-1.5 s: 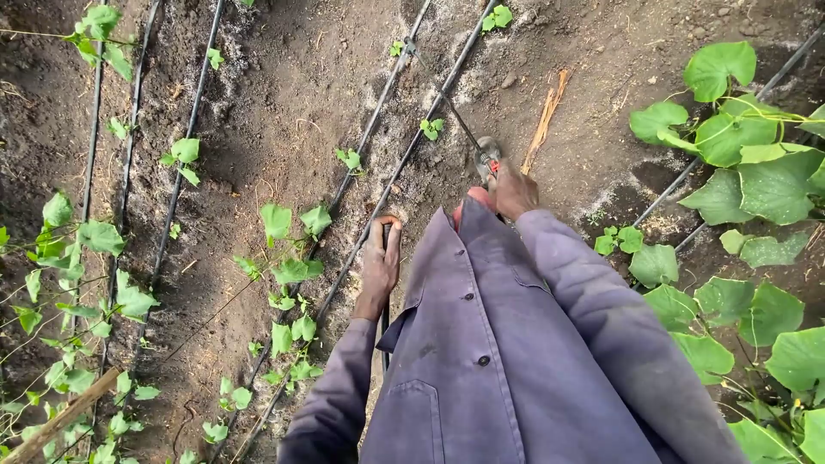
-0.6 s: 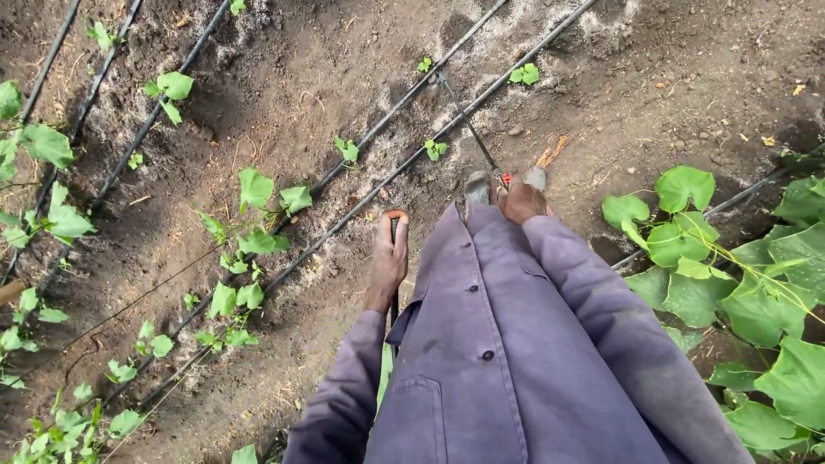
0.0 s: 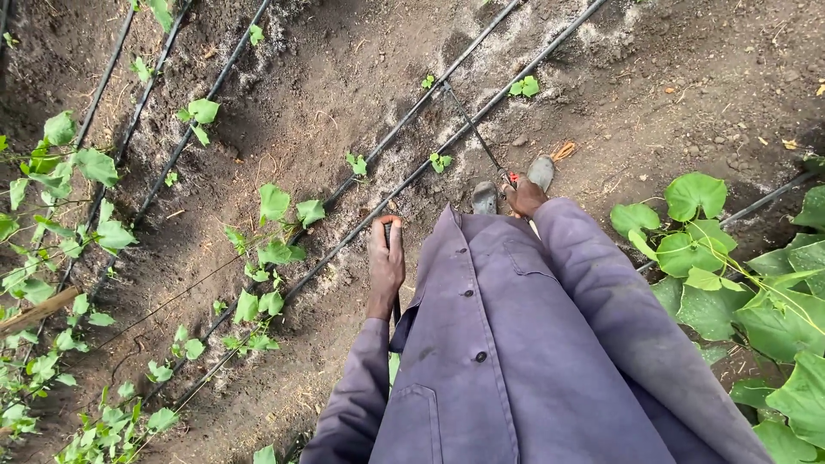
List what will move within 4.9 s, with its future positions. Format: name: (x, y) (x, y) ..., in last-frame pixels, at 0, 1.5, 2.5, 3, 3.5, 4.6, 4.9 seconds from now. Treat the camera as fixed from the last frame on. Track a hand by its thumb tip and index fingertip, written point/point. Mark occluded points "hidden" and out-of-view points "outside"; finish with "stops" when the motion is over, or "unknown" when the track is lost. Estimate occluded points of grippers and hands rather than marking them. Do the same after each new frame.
black spray wand with red trigger: (483, 143) (553, 180) (557, 173) (557, 176) (573, 171) (590, 40) (590, 31)
black sprayer pump lever with orange tip: (393, 273) (415, 244) (397, 250) (419, 228) (452, 233) (480, 210) (472, 210)
left hand: (394, 226)/(398, 225) (441, 200)/(441, 201) (420, 201)/(424, 200) (444, 183)/(447, 182) (479, 178)/(481, 179) (496, 159)/(496, 161) (484, 156)/(485, 157)
right hand: (506, 186)/(516, 183) (561, 249)/(575, 251) (577, 227)/(585, 226) (577, 233)/(584, 230) (595, 226)/(599, 224) (608, 110)/(622, 101) (608, 97)/(618, 99)

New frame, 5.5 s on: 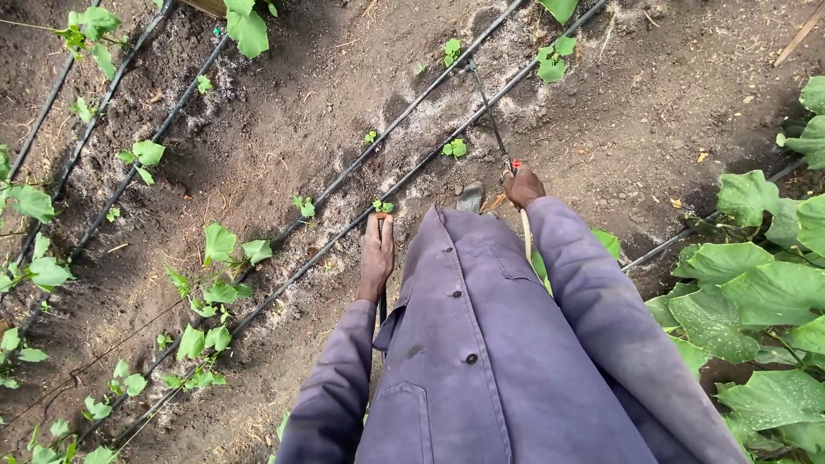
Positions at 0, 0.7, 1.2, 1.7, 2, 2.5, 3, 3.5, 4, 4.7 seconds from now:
black spray wand with red trigger: (495, 126) (498, 127) (566, 168) (577, 164) (573, 172) (587, 155) (611, 141) (760, 63) (748, 65) outside
black sprayer pump lever with orange tip: (383, 269) (367, 292) (406, 235) (426, 218) (427, 215) (444, 211) (548, 182) (609, 173) (617, 163) (561, 164)
left hand: (387, 220)/(392, 222) (371, 234)/(377, 232) (428, 184)/(432, 186) (457, 171)/(459, 175) (461, 169)/(461, 172) (478, 164)/(477, 168) (590, 128)/(586, 134) (659, 120)/(649, 125) (668, 106)/(658, 112) (592, 98)/(588, 105)
right hand: (505, 176)/(514, 181) (514, 174)/(526, 173) (559, 223)/(569, 223) (563, 230)/(576, 226) (567, 229)/(567, 239) (589, 201)/(592, 203) (618, 189)/(618, 188) (745, 170)/(739, 163) (743, 160)/(744, 154) (770, 54)/(773, 49)

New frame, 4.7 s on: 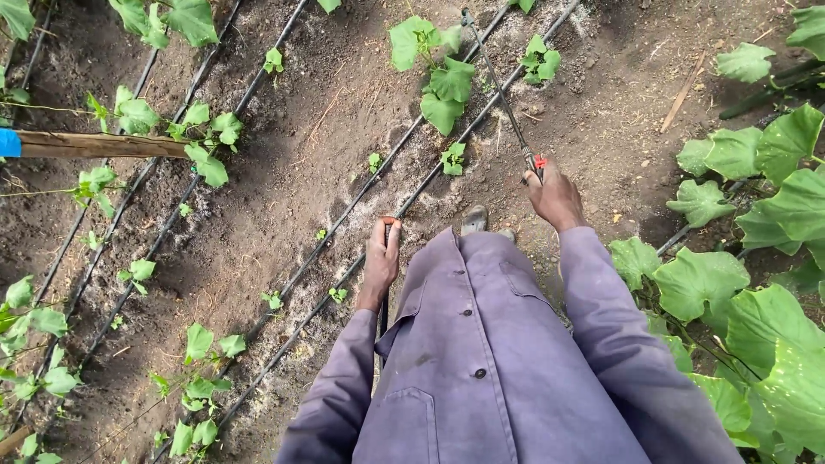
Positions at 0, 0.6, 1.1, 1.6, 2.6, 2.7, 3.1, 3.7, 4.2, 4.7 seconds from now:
black spray wand with red trigger: (507, 107) (495, 121) (501, 91) (520, 147) (576, 150) (576, 153) (576, 144) (653, 22) outside outside
black sprayer pump lever with orange tip: (385, 277) (405, 261) (408, 259) (408, 258) (423, 226) (421, 223) (457, 180) (548, 122) (661, 26) (597, 54)
left hand: (398, 226)/(402, 228) (428, 214)/(431, 216) (431, 213)/(434, 213) (434, 212)/(436, 214) (458, 182)/(462, 184) (454, 181)/(458, 184) (492, 136)/(492, 138) (580, 69)/(580, 73) outside outside/(629, 4)
right hand: (527, 178)/(540, 168) (539, 200)/(547, 191) (536, 166)/(543, 160) (550, 222)/(558, 214) (568, 214)/(582, 210) (569, 215)/(579, 213) (592, 208)/(596, 207) (669, 76)/(671, 68) (707, 26)/(706, 22) (707, 19)/(703, 24)

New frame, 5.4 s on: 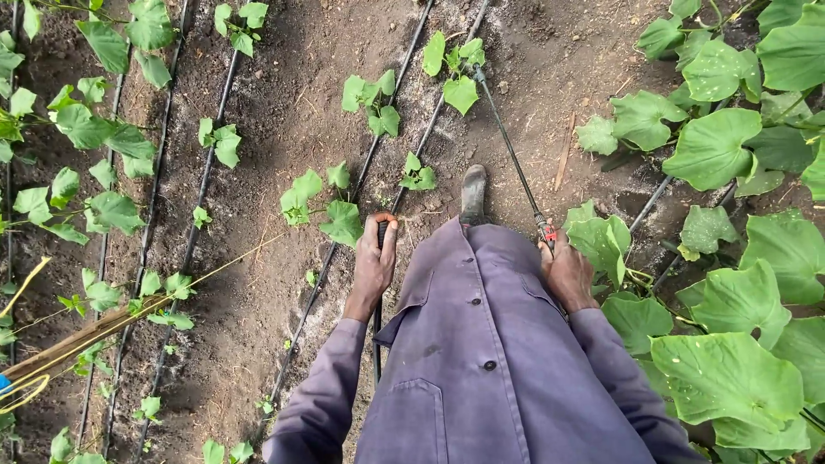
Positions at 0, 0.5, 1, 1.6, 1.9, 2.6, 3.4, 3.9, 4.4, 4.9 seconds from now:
black spray wand with red trigger: (517, 165) (502, 136) (514, 143) (519, 115) (530, 93) outside outside outside outside outside
black sprayer pump lever with orange tip: (379, 278) (372, 292) (396, 263) (404, 222) (410, 198) (477, 78) (492, 21) (492, 26) (484, 2) outside
left hand: (392, 228)/(396, 224) (377, 241)/(383, 236) (407, 214)/(410, 213) (418, 170)/(420, 169) (431, 145)/(433, 143) (479, 16)/(483, 18) outside outside outside outside
right hand: (542, 248)/(552, 237) (534, 217)/(539, 211) (553, 224)/(562, 217) (558, 190)/(569, 175) (554, 166)/(568, 168) outside/(554, 40) (630, 3)/(632, 6) (642, 33)/(646, 44) (624, 39)/(626, 45) (624, 28)/(629, 32)

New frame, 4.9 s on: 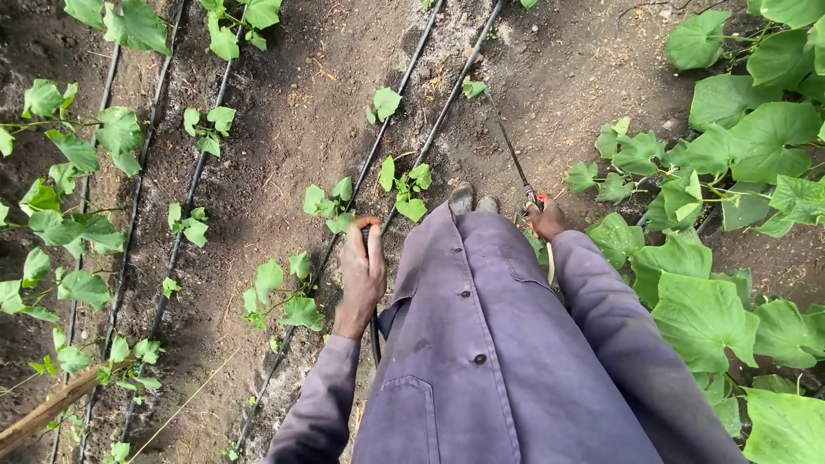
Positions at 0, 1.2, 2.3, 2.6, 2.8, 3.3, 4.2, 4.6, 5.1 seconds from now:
black spray wand with red trigger: (513, 155) (506, 109) (456, 45) (456, 46) (460, 46) (462, 43) (558, 41) (582, 73) (633, 28)
black sprayer pump lever with orange tip: (370, 291) (382, 246) (374, 290) (374, 291) (373, 288) (375, 283) (385, 232) (388, 215) (501, 132)
left hand: (374, 231)/(380, 226) (385, 192)/(389, 194) (365, 242)/(368, 245) (364, 243)/(367, 245) (364, 241)/(368, 243) (366, 235)/(371, 238) (388, 179)/(392, 184) (402, 156)/(407, 158) (528, 72)/(518, 64)
right hand: (532, 204)/(540, 201) (525, 171)/(540, 165) (492, 99)/(501, 89) (493, 97)/(502, 89) (493, 97)/(504, 87) (498, 96)/(509, 88) (569, 137)/(580, 129) (588, 162)/(606, 152) (636, 110)/(644, 109)

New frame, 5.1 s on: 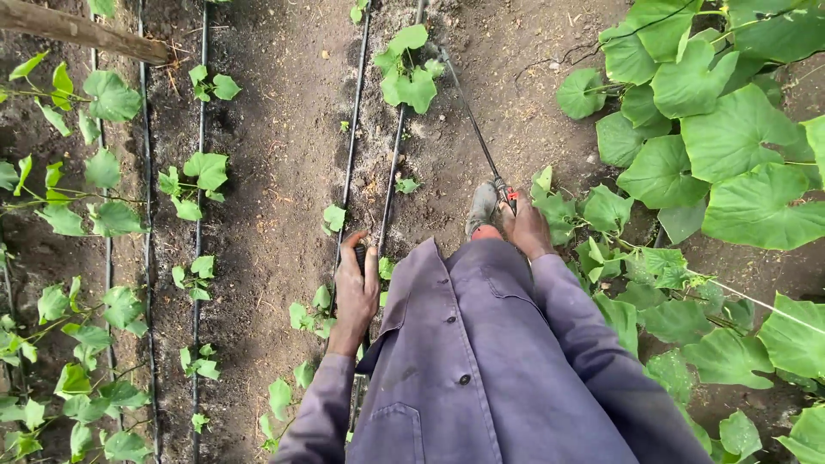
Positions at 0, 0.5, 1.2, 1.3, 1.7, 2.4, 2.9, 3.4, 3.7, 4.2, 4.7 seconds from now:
black spray wand with red trigger: (481, 140) (503, 125) outside outside outside outside outside outside outside outside outside
black sprayer pump lever with orange tip: (363, 303) (406, 234) (412, 139) (413, 133) (416, 114) (380, 59) (414, 76) (409, 72) (396, 51) (394, 60) (411, 90)
left hand: (368, 253)/(366, 239) (414, 184)/(416, 182) (411, 82)/(415, 83) (415, 77)/(418, 81) (412, 57)/(415, 62) (352, 7)/(360, 8) (394, 21)/(397, 25) (386, 22)/(393, 21) outside/(381, 3) (376, 3)/(380, 9) (399, 31)/(404, 42)
right hand: (506, 206)/(518, 196) (534, 170)/(537, 165) (563, 33)/(566, 27) (551, 5)/outside outside outside outside outside outside outside outside

